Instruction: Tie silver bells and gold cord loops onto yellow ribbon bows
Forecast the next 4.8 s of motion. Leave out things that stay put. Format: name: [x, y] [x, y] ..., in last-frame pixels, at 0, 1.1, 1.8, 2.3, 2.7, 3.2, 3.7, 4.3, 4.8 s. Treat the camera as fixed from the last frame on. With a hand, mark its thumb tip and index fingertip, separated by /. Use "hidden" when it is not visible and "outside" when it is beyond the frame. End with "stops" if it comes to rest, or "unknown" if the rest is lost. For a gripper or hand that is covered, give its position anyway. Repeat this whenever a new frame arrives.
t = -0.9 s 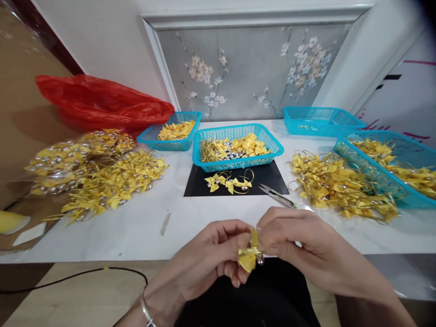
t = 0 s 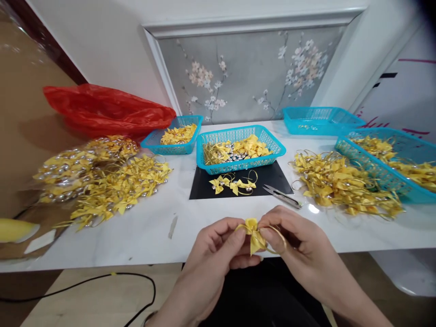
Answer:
yellow ribbon bow with silver bell and gold loop: [254, 235] [216, 221] [213, 233] [213, 243] [213, 236] [220, 236] [222, 239] [223, 242] [213, 235]
thin sewing needle: hidden [237, 204] [238, 207] [239, 209] [239, 215] [238, 214] [238, 213] [237, 212] hidden
left hand: [251, 225]/[256, 232] [212, 224]/[212, 220] [211, 223]/[212, 224] [216, 234]/[211, 234] [212, 227]/[211, 227] [209, 238]/[211, 234] [220, 241]/[225, 228] [225, 242]/[224, 231] [213, 238]/[201, 217]
right hand: [265, 227]/[261, 237] [236, 222]/[228, 229] [241, 233]/[230, 231] [237, 239]/[218, 233] [231, 252]/[224, 247] [233, 236]/[227, 245] [237, 236]/[226, 245] [238, 232]/[230, 243] [239, 239]/[231, 234]

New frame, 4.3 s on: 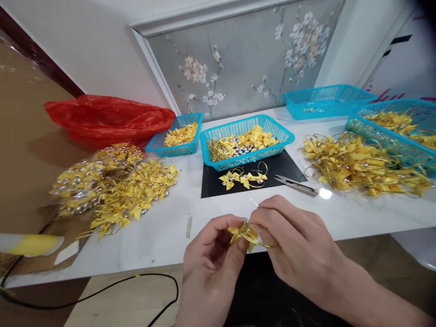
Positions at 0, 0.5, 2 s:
yellow ribbon bow with silver bell and gold loop: [245, 235] [233, 230] [249, 247]
left hand: [246, 235]/[244, 224] [233, 232]/[218, 213] [253, 247]/[237, 219]
right hand: [259, 224]/[252, 235] [260, 231]/[253, 227] [260, 241]/[249, 245]

